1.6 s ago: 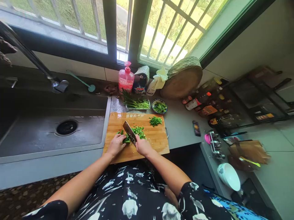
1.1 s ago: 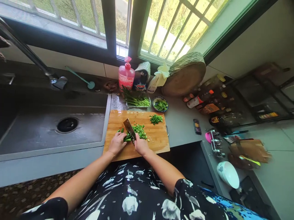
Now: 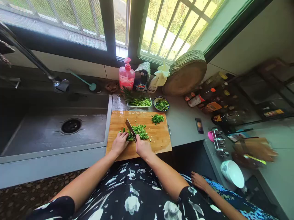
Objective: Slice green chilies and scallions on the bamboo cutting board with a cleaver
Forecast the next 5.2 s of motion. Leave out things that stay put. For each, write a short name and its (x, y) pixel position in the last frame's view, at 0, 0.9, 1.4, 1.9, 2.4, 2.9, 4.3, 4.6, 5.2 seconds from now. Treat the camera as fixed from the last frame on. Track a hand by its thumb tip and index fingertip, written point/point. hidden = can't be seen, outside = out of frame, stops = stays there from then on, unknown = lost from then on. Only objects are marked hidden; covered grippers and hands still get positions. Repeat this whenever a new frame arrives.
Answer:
left hand: (128, 140)/(130, 135) (127, 141)/(130, 135) (127, 141)/(130, 136) (127, 141)/(130, 136) (128, 141)/(130, 136) (127, 141)/(130, 136) (127, 141)/(128, 134) (130, 141)/(128, 133) (125, 127)/(124, 128)

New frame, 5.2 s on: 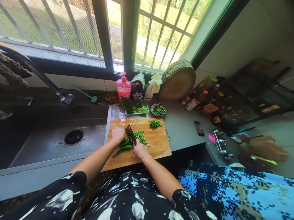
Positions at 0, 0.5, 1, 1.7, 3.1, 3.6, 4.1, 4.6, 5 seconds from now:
steel cleaver: (131, 136) (131, 136) (129, 136) (130, 135) (129, 135) (126, 135) (128, 133) (125, 136) (125, 135)
bunch of green chilies: (123, 146) (127, 145) (129, 144) (129, 144) (128, 145) (127, 143) (128, 142) (128, 144) (127, 146)
left hand: (123, 133)/(122, 134) (127, 146)/(126, 146) stops
right hand: (136, 147)/(137, 141) (136, 147)/(138, 141) (136, 147)/(135, 141) (135, 148)/(135, 142) (134, 149)/(134, 144) (131, 151)/(131, 144) (132, 146)/(133, 142) (133, 149)/(132, 145) (132, 146)/(132, 142)

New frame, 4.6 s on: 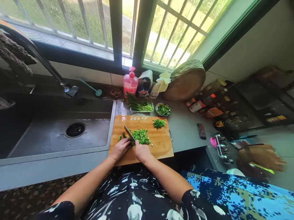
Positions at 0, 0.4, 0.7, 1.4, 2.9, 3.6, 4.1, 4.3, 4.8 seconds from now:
steel cleaver: (130, 134) (129, 134) (131, 136) (129, 135) (134, 134) (147, 128) (132, 136) (131, 136) (131, 138)
bunch of green chilies: (131, 142) (130, 144) (130, 143) (130, 144) (130, 142) (136, 139) (130, 142) stops
left hand: (130, 146)/(131, 143) (130, 146)/(131, 143) (130, 146)/(131, 143) (129, 146)/(130, 144) (130, 148)/(130, 146) (136, 142)/(136, 141) (128, 146)/(130, 143) stops
right hand: (138, 148)/(136, 144) (136, 145)/(137, 141) (138, 149)/(137, 144) (136, 150)/(136, 145) (140, 145)/(140, 142) (152, 141)/(153, 139) (139, 150)/(139, 146) (137, 150)/(137, 147) (138, 153)/(137, 149)

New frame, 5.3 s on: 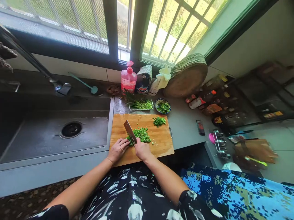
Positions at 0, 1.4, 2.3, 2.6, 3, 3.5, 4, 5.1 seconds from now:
right hand: (136, 145)/(136, 139) (136, 150)/(135, 137) (139, 147)/(138, 135) (135, 151)/(135, 137) (135, 149)/(135, 136) (136, 150)/(135, 137) (134, 147)/(132, 135) (137, 149)/(134, 137)

